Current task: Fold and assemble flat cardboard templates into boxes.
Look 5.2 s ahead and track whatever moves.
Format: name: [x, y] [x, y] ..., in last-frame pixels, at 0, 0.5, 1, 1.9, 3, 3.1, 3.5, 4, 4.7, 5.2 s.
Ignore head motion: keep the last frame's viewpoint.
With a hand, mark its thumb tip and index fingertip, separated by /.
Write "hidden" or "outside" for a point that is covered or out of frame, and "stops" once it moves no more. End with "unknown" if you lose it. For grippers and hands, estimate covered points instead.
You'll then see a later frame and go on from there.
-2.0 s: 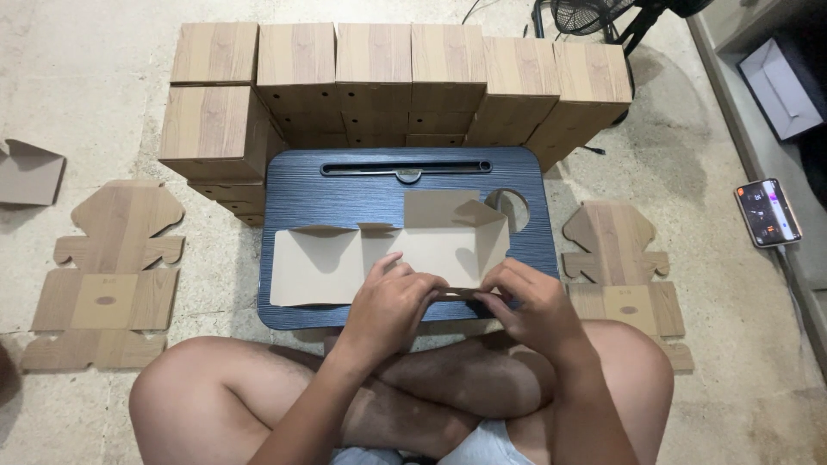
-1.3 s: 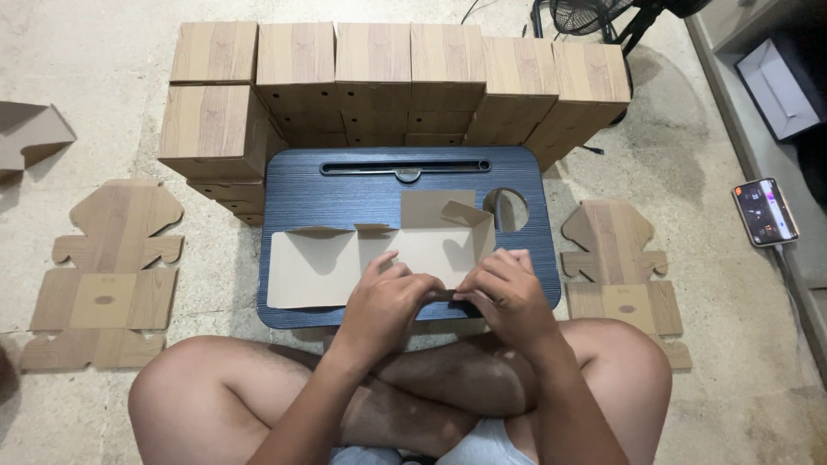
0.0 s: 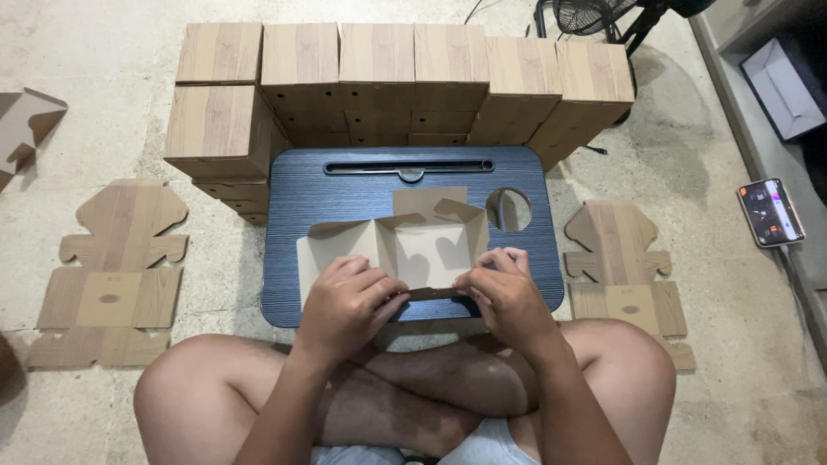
wood-grain cardboard box: [411, 252] [414, 249] [408, 240] [441, 259] [450, 258] stops
left hand: [407, 296]/[405, 289] [422, 296]/[422, 292] [387, 274]/[392, 279] [384, 232]/[400, 232] [374, 279]/[364, 288] [378, 284]/[370, 289] [410, 292]/[409, 291] [419, 297]/[416, 295] [414, 283]/[410, 282] [420, 295]/[419, 289]
right hand: [464, 289]/[460, 291] [460, 289]/[457, 292] [425, 315]/[423, 302] [429, 358]/[431, 300] [460, 289]/[455, 283] [459, 290]/[452, 284] [455, 296]/[444, 292] [454, 296]/[444, 293] [479, 278]/[477, 280] [464, 300]/[461, 290]

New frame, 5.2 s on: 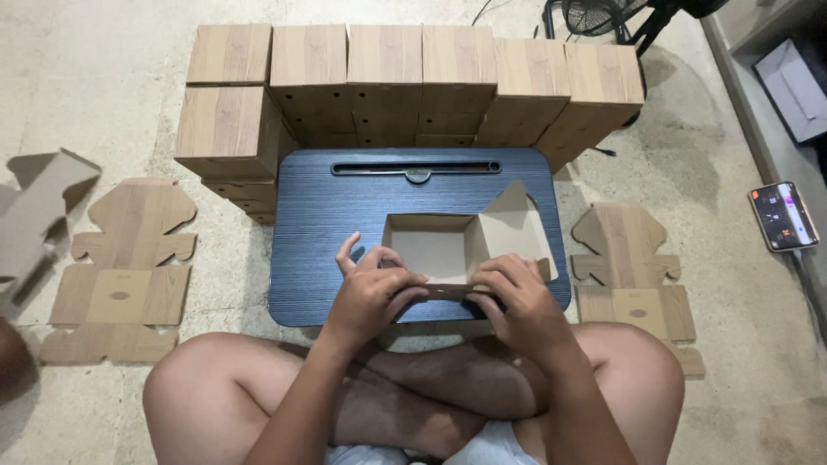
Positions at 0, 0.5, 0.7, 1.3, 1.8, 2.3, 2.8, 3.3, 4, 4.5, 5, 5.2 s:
wood-grain cardboard box: [455, 248] [456, 246] [457, 246] [453, 243] [452, 241] [454, 244] [455, 244] [454, 244] [458, 236] [443, 238] [410, 253] [415, 255]
left hand: [427, 290]/[425, 283] [427, 295]/[425, 288] [427, 298]/[425, 290] [425, 296]/[423, 289] [422, 290]/[421, 286] [425, 293]/[422, 288] [424, 291]/[423, 286] [424, 291]/[421, 286] [429, 282]/[422, 257] [445, 286]/[401, 274] [420, 300]/[347, 232] [421, 310]/[356, 226]
right hand: [470, 295]/[467, 285] [470, 283]/[473, 288] [460, 286]/[461, 294] [455, 283]/[450, 291] [449, 283]/[445, 288] [444, 285]/[441, 289] [449, 286]/[446, 293] [449, 290]/[441, 292] [449, 279]/[441, 277] [446, 280]/[450, 279] [487, 279]/[506, 253] [494, 279]/[516, 254]

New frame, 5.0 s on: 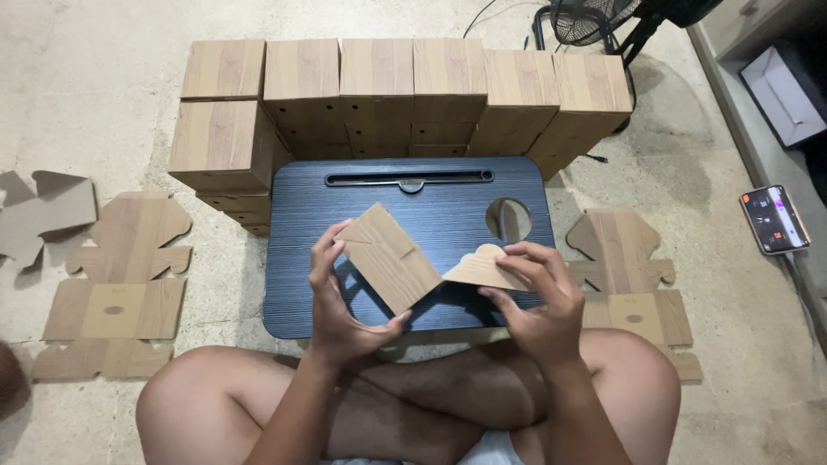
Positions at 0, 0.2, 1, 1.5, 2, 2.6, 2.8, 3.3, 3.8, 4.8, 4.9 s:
wood-grain cardboard box: [403, 262] [408, 264] [441, 325] [440, 325] [437, 328] [436, 329] [435, 329] [419, 317] [427, 295] stops
left hand: [414, 308]/[340, 243] [414, 318]/[350, 237] [405, 372]/[412, 264] [402, 371]/[412, 262] [405, 376]/[417, 269] [412, 372]/[425, 273] [407, 367]/[427, 274] [359, 277]/[407, 270] [417, 320]/[394, 237] [386, 299]/[385, 244] [389, 299]/[386, 245]
right hand: [479, 286]/[497, 260] [486, 286]/[507, 261] [488, 328]/[478, 304] [484, 325]/[468, 302] [483, 322]/[467, 303] [471, 316]/[469, 278] [468, 313]/[465, 273] [441, 377]/[438, 280] [454, 313]/[459, 246] [474, 306]/[451, 302] [468, 309]/[442, 304]

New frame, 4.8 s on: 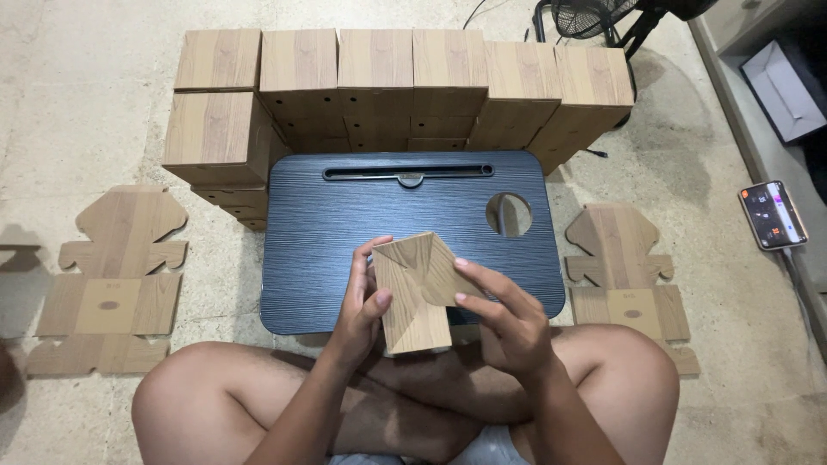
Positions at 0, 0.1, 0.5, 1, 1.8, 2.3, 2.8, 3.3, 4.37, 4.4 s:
wood-grain cardboard box: [419, 291] [419, 292] [431, 299] [433, 299] [427, 299] [443, 307] [436, 293] [429, 307] [420, 309] [420, 308]
left hand: [384, 295]/[382, 239] [387, 295]/[384, 240] [404, 301]/[397, 244] [403, 297]/[401, 246] [396, 297]/[404, 245] [408, 301]/[415, 251] [398, 292]/[424, 257] [400, 316]/[406, 243] [392, 307]/[389, 229] [390, 306]/[389, 232]
right hand: [473, 303]/[450, 298] [467, 305]/[441, 301] [449, 304]/[446, 302] [442, 315]/[445, 302] [519, 306]/[486, 239] [495, 312]/[466, 236] [478, 332]/[465, 241] [456, 316]/[448, 250] [463, 323]/[447, 249] [465, 325]/[447, 250]

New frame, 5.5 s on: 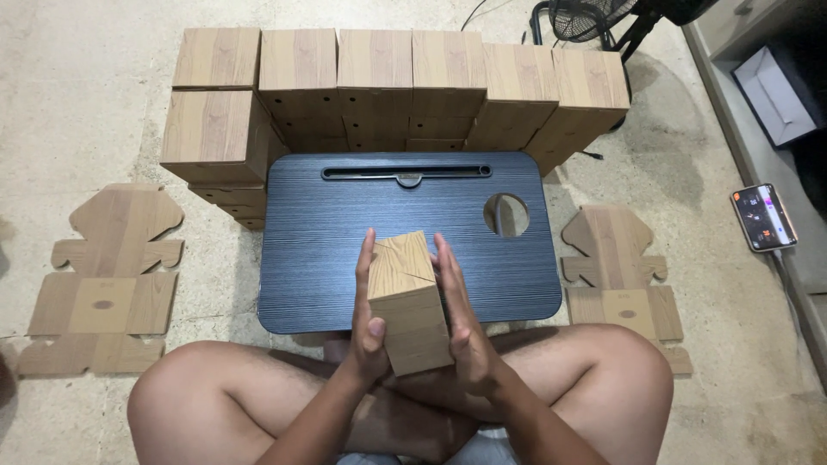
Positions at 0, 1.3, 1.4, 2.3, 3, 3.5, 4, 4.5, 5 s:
wood-grain cardboard box: [408, 301] [579, 194] [564, 185] [556, 166] [555, 178] stops
left hand: [377, 322]/[371, 239] [447, 292]/[443, 254] [452, 289]/[444, 254] [447, 286]/[437, 253] stops
right hand: [466, 333]/[440, 247] [552, 226]/[588, 204] [539, 220]/[566, 200] [530, 202]/[549, 188] [572, 214]/[592, 201] [577, 239]/[585, 203] [571, 236]/[573, 210] [576, 233]/[576, 211] [578, 232]/[578, 213]

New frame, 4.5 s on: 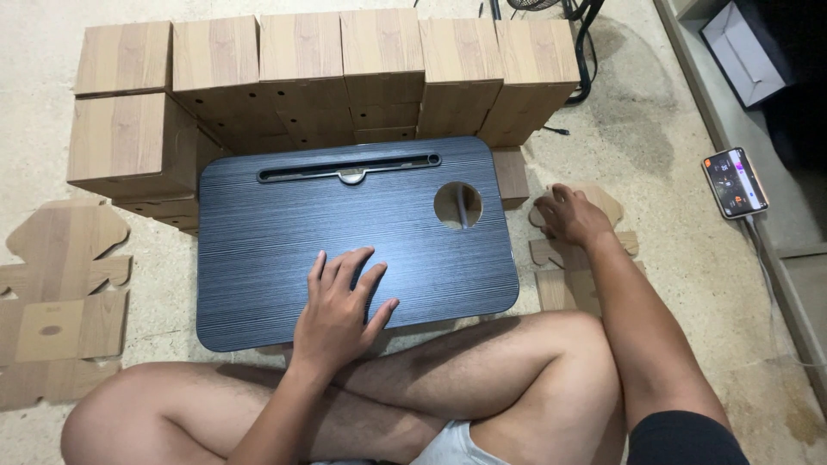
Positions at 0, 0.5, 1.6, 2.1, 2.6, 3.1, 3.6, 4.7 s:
flat wood-grain cardboard template: [580, 264] [580, 260] hidden [303, 309] [252, 322] [266, 306] [286, 293] [279, 305]
left hand: [395, 302]/[384, 266] [395, 301]/[384, 265] [378, 287]/[370, 261] [316, 254]/[314, 226] [376, 295]/[367, 253] [374, 284]/[367, 246] [389, 284]/[378, 242] [389, 290]/[378, 247]

